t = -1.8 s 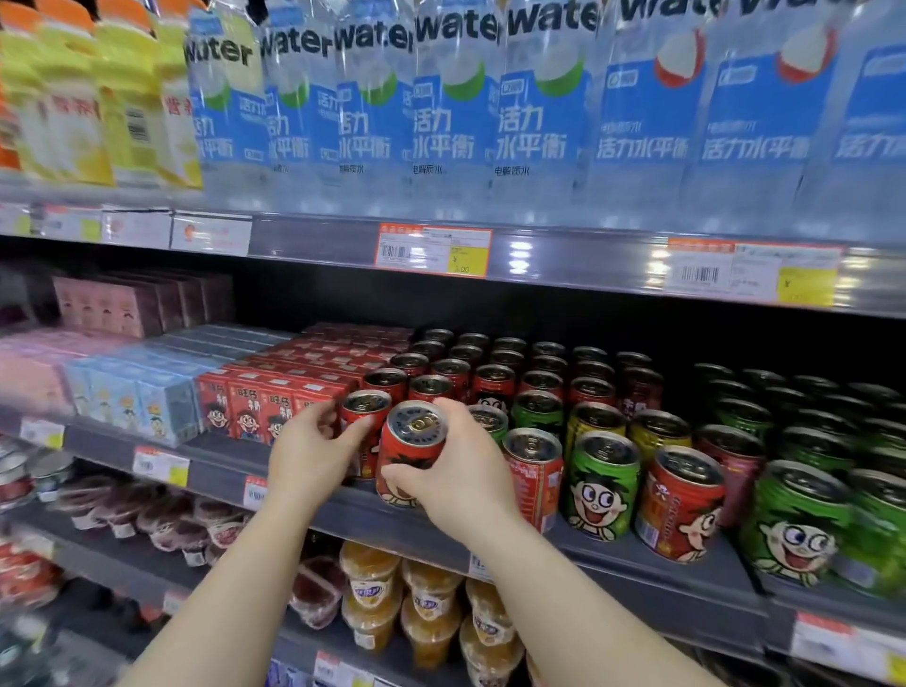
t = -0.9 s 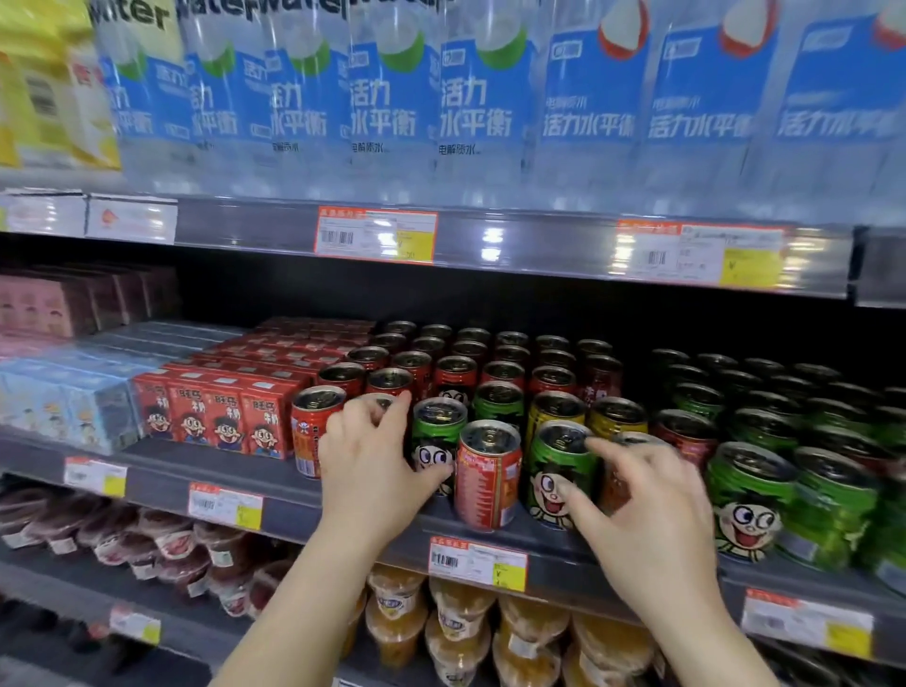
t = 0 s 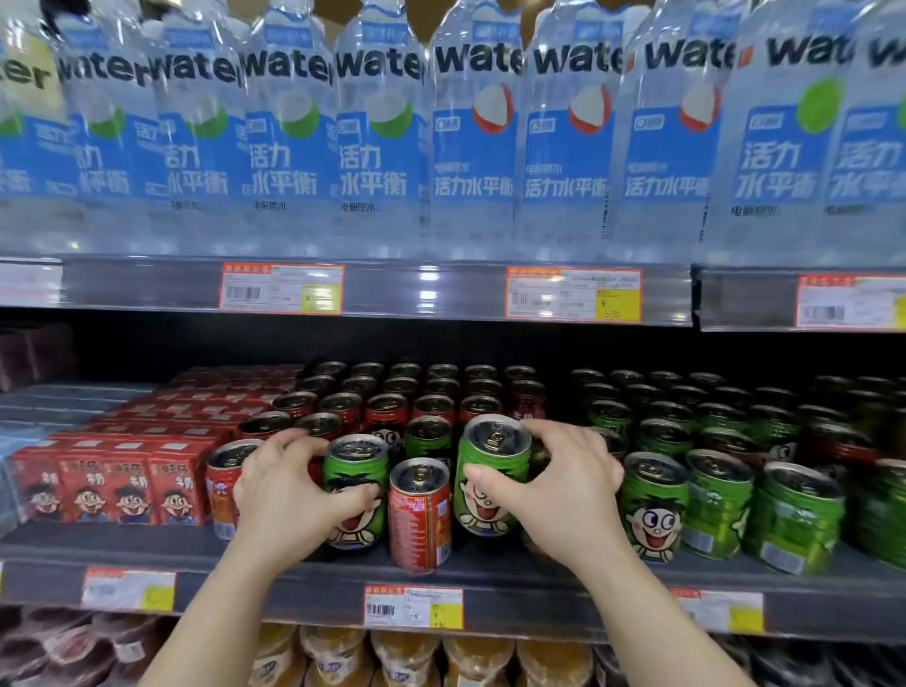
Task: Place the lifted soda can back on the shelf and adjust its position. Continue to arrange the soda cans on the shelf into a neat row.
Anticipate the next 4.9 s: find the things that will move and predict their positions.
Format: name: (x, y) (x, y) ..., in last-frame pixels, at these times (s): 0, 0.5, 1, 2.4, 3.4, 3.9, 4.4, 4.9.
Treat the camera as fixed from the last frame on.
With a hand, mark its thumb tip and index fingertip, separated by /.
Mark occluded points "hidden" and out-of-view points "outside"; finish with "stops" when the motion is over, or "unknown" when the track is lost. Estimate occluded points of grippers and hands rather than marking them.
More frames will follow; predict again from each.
green cartoon-face can: (355, 489) (599, 522) outside outside outside stops
green cartoon-face can: (491, 475) (687, 566) outside outside outside outside outside outside
red cartoon-face can: hidden (834, 447) (834, 447) (834, 447) (834, 447) (834, 447) (832, 440) outside
right hand: (467, 465)/(507, 420) (683, 563)/(696, 506) outside (866, 547)/(875, 478) outside outside/(897, 420) (838, 456)/(873, 450) outside

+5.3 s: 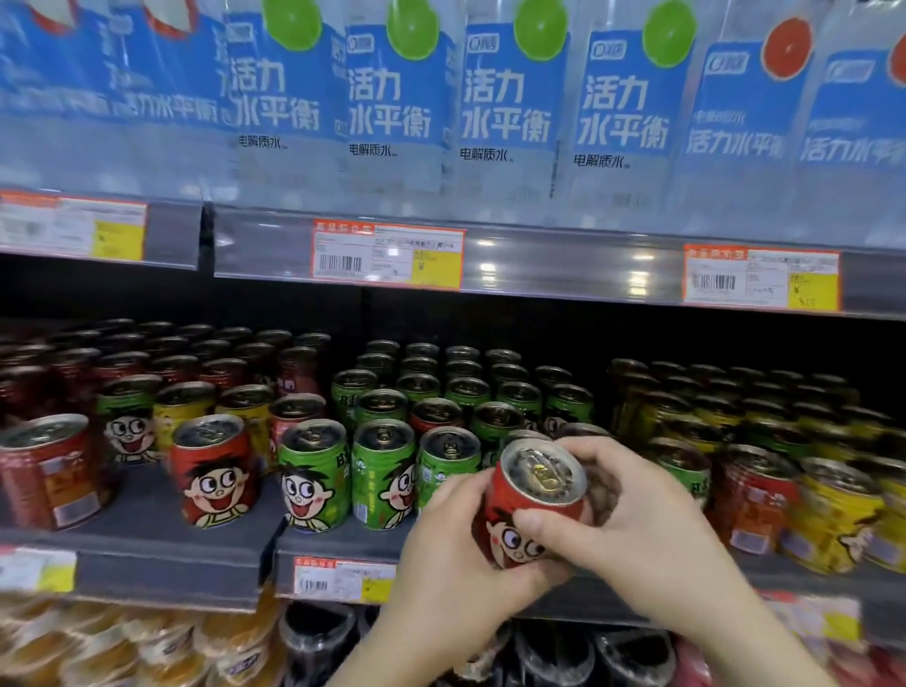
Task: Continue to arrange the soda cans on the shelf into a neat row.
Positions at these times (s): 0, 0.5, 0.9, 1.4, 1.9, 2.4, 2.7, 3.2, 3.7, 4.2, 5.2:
red cartoon-face can: (531, 503) (323, 521) (339, 528) (312, 526) (283, 530) (262, 534) (53, 519) outside outside outside (114, 479)
red milk drink can: (436, 416) (436, 416) (436, 416) (436, 416) (430, 441) (408, 388) (8, 478) (24, 442) outside outside outside
red can with white print: (52, 472) (52, 472) (52, 472) (52, 472) (52, 472) (52, 472) (52, 472) (52, 472) (52, 472) outside outside
green cartoon-face can: (447, 465) (447, 465) (447, 478) (497, 477) (501, 483) stops
left hand: (583, 578)/(545, 477) (361, 577)/(338, 512) (361, 589)/(343, 518) (333, 588)/(316, 510) (301, 579)/(291, 498) (267, 580)/(257, 506) (9, 581)/(49, 494) outside outside outside outside
right hand: (514, 521)/(535, 457) (443, 482)/(473, 492) (402, 495)/(462, 484) (451, 475)/(494, 476) (419, 441)/(445, 393) (377, 412)/(415, 355) outside/(112, 396) (23, 451)/(99, 407) (18, 467)/(107, 377) (33, 455)/(78, 377) outside/(54, 435)

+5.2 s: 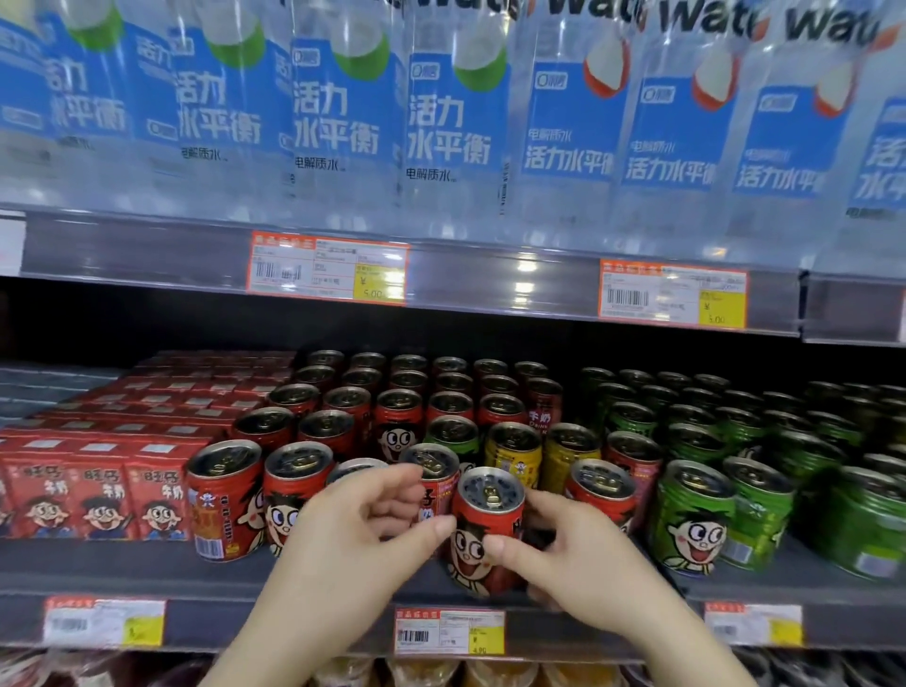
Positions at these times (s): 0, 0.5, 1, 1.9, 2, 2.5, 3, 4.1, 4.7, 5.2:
green cartoon-face can: (452, 439) (453, 433) (463, 435) (803, 505) outside outside outside outside outside hidden
yellow cartoon-face can: (514, 452) (512, 453) (512, 452) outside outside outside outside outside outside hidden
red cartoon-face can: outside outside outside outside outside outside outside outside outside (769, 672)
left hand: (450, 534)/(432, 469) (475, 449)/(431, 413) (483, 462)/(449, 436) (899, 583)/(811, 443) outside outside outside outside outside outside/(746, 594)
right hand: (480, 536)/(489, 492) (497, 469)/(519, 415) (498, 470)/(517, 433) (895, 613)/outside outside outside outside outside outside (873, 596)/outside

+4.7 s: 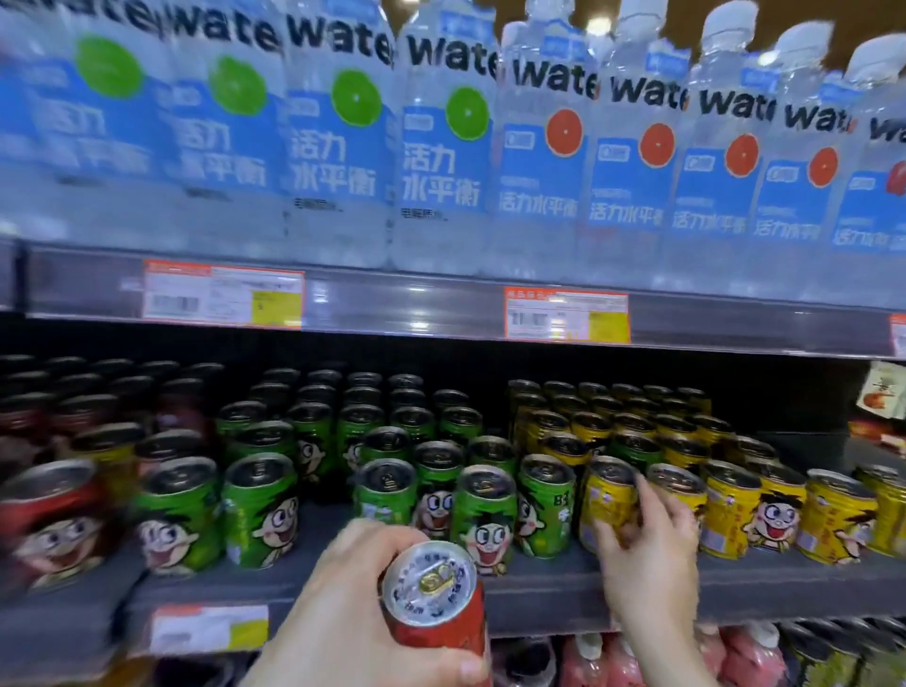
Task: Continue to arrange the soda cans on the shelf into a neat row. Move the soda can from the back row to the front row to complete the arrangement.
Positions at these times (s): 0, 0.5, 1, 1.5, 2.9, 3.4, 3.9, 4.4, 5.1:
yellow cartoon-face can: (109, 453) (109, 453) (109, 453) (109, 453) (19, 447) (60, 506) (410, 510) (606, 566) (568, 522)
red cartoon-face can: (435, 609) outside outside outside outside outside stops
red cartoon-face can: (52, 521) (52, 521) outside outside outside hidden hidden hidden hidden
left hand: (493, 675)/(457, 538) outside outside outside outside outside (378, 540)/(360, 439) (564, 557)/(531, 451) (513, 482)/(522, 455)
right hand: (592, 520)/(635, 473) (130, 593)/(97, 575) outside/(52, 481) outside/(27, 477) outside/(57, 401) (38, 567)/(122, 447) (383, 530)/(433, 456) (575, 574)/(627, 512) (544, 516)/(591, 460)

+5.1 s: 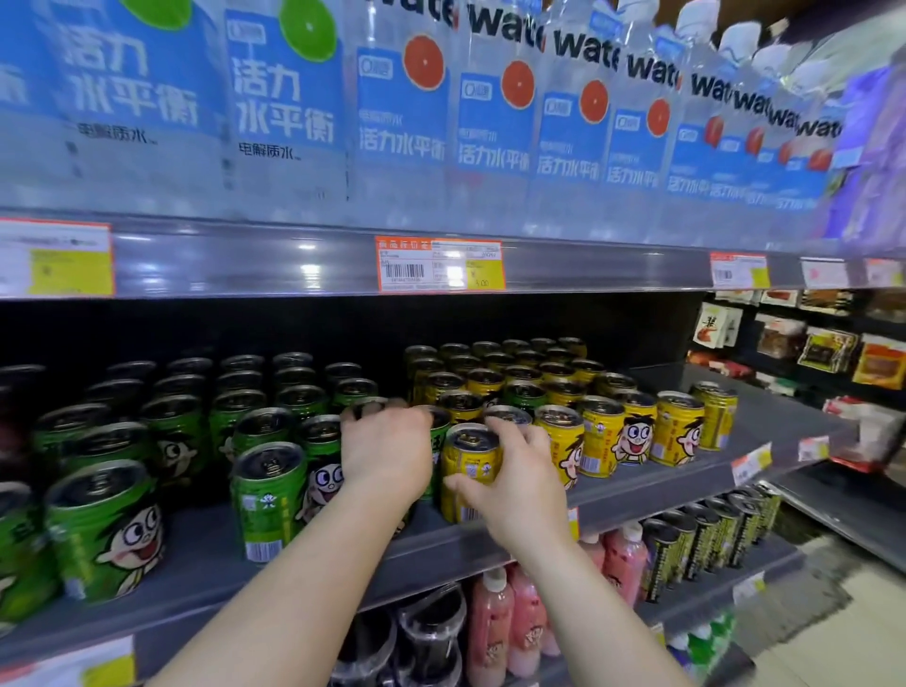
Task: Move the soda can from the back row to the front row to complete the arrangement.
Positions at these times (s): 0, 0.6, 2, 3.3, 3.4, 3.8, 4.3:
green cartoon-face can: (524, 397) (524, 397) (521, 398) (186, 516) (154, 524) (152, 538) (150, 533)
left hand: (418, 445)/(425, 417) (472, 488)/(442, 422) (509, 477)/(434, 431) (68, 636)/(18, 593) outside outside outside
right hand: (448, 471)/(488, 411) (504, 475)/(526, 438) (522, 404)/(525, 384) (159, 557)/(211, 470) (106, 564)/(178, 474) (104, 538)/(208, 460) (128, 579)/(144, 486)

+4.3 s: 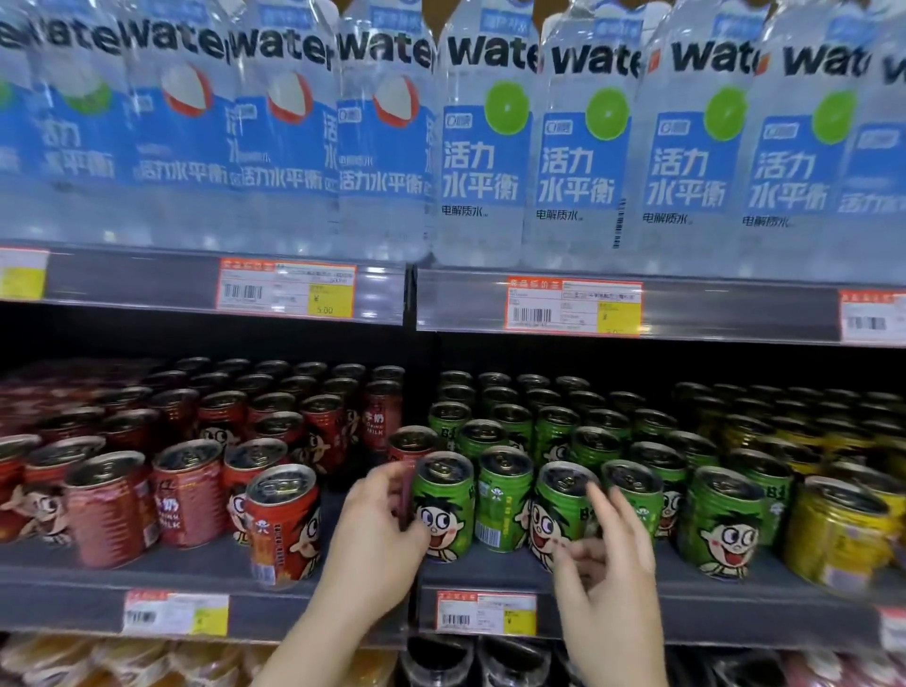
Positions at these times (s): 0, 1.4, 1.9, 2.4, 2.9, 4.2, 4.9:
pinkish red milk can: (411, 460) (344, 488) (336, 483) (327, 477) stops
green cartoon-face can: (480, 438) (480, 438) (480, 438) (480, 438) (480, 440) (445, 447) (449, 451)
left hand: (428, 514)/(411, 459) (361, 483)/(334, 457) (428, 475)/(403, 402) (475, 563)/(446, 495) (462, 572)/(439, 495) (460, 557)/(437, 503) (454, 563)/(437, 510)
right hand: (552, 550)/(583, 480) (423, 594)/(416, 534) (441, 562)/(431, 523) (495, 436)/(500, 421) (467, 422)/(502, 416) (438, 454)/(449, 418) (438, 438)/(452, 431)

